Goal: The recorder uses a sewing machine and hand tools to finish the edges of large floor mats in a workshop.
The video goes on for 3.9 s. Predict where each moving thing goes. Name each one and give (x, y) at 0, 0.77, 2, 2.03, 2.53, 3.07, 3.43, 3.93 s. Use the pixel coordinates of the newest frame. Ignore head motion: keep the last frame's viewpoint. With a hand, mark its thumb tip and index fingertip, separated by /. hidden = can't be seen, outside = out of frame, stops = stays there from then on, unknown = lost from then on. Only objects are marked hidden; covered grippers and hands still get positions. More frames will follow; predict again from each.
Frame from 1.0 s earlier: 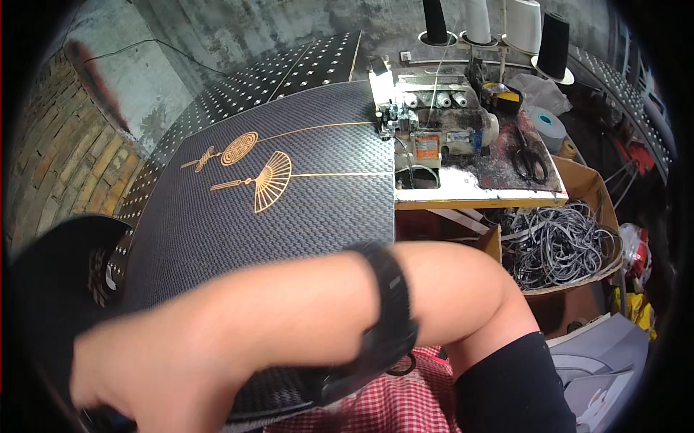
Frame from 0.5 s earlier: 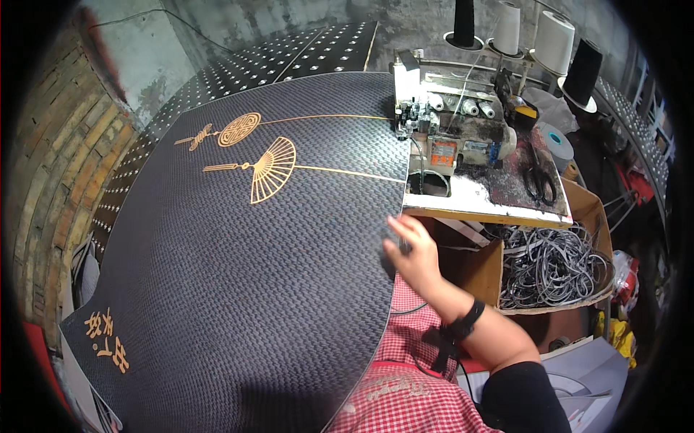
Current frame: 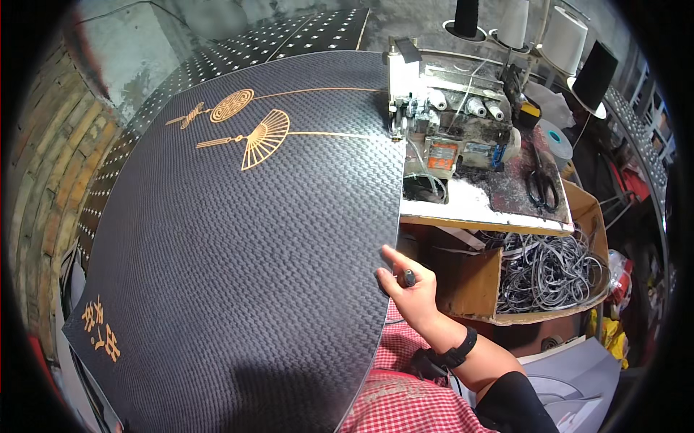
dark floor mat with gold fan pattern: (244, 233) (253, 193) (275, 146) (274, 145) (285, 114) (295, 88) (299, 74) (269, 105)
small black-handled hand tool: (408, 278) (417, 286) (428, 280) (428, 280) (432, 277) (428, 210) (415, 173) (419, 222)
left hand: (89, 337)/(89, 324) (121, 352)/(129, 341) (149, 270)/(155, 263) (150, 267)/(156, 260) (165, 211)/(171, 207) (184, 162)/(185, 161) (195, 136)/(196, 133) (156, 191)/(160, 184)
right hand: (380, 273)/(386, 249) (383, 281)/(388, 256) (391, 273)/(392, 256) (391, 273)/(392, 257) (396, 270)/(397, 256) (402, 202)/(400, 197) (402, 165)/(405, 156) (403, 208)/(399, 195)

